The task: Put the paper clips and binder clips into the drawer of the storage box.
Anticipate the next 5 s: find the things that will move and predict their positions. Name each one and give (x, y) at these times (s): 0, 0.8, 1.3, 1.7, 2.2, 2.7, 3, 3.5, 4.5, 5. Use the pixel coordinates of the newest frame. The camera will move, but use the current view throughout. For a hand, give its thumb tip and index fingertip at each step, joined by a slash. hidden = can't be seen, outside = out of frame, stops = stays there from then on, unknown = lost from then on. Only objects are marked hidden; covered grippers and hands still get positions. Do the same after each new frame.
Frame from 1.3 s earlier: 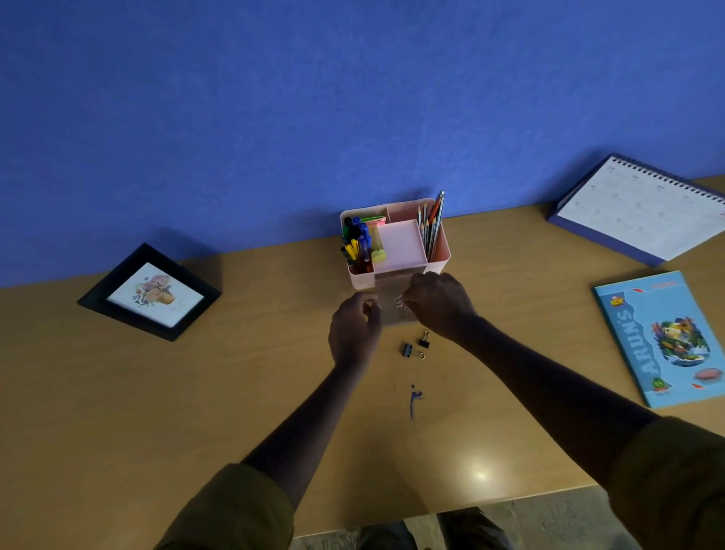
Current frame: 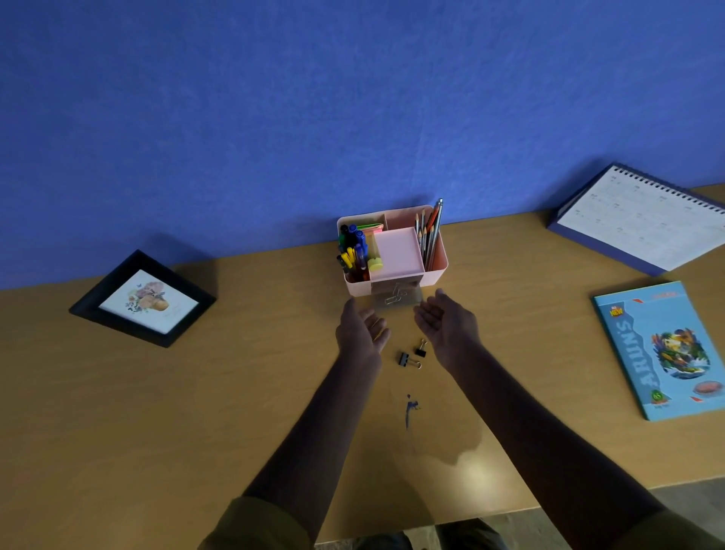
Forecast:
clear lower drawer: hidden hidden hidden (399, 288) (399, 288) (397, 287) (398, 290) (397, 295) (398, 303) (398, 303)
left hand: (358, 302)/(380, 312) (375, 298)/(385, 290) (378, 281)/(378, 294) (376, 282)/(370, 296) (376, 283)/(369, 298) (377, 284)/(368, 297) (376, 284)/(369, 297) (373, 319)/(365, 297) (360, 352)/(351, 337) (368, 360)/(358, 346)
right hand: (432, 296)/(426, 301) (420, 300)/(412, 290) (390, 294)/(389, 288) (386, 297)/(386, 286) (385, 295)/(385, 284) (384, 301)/(383, 292) (398, 317)/(396, 306) (423, 326)/(422, 290) (430, 358)/(416, 341) (434, 355)/(436, 342)

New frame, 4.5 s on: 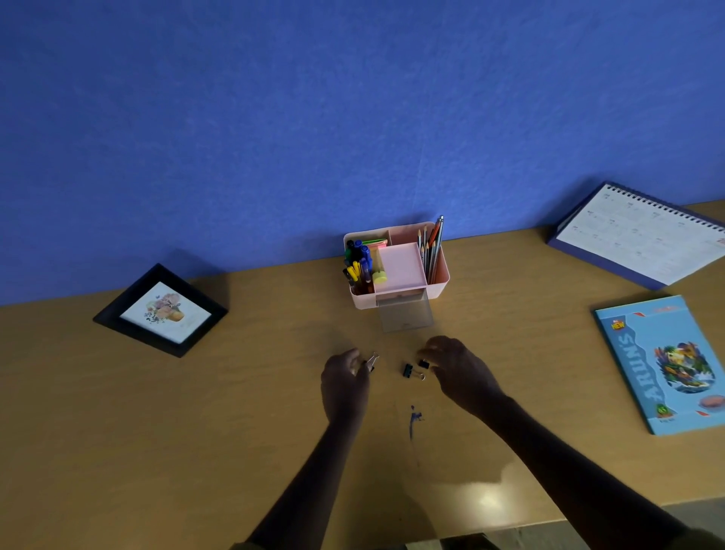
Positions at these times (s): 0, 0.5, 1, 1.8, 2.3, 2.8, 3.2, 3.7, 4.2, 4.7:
black binder clip: (424, 364) (437, 363) (401, 307) (407, 314) stops
black binder clip: (370, 364) (368, 365) (365, 365) (371, 340) (388, 325) (404, 311) stops
black binder clip: (409, 371) (409, 371) (409, 371) (409, 371) (404, 371) (404, 375) (407, 376) (396, 314) (386, 314) (385, 316)
left hand: (365, 362)/(356, 348) (373, 371)/(363, 357) (367, 367)/(360, 355) (374, 346)/(367, 334) (410, 310)/(408, 295) (413, 312)/(411, 291) (381, 310)/(375, 305) (368, 328)/(373, 329) (371, 325)/(380, 330) (357, 330)/(383, 343)
right hand: (434, 369)/(419, 353) (437, 366)/(439, 354) (404, 313)/(403, 298) (436, 354)/(435, 349) (411, 386)/(410, 368) (416, 383)/(411, 372) (418, 383)/(420, 379) (402, 318)/(408, 310) (394, 312)/(400, 308) (430, 317)/(427, 311)

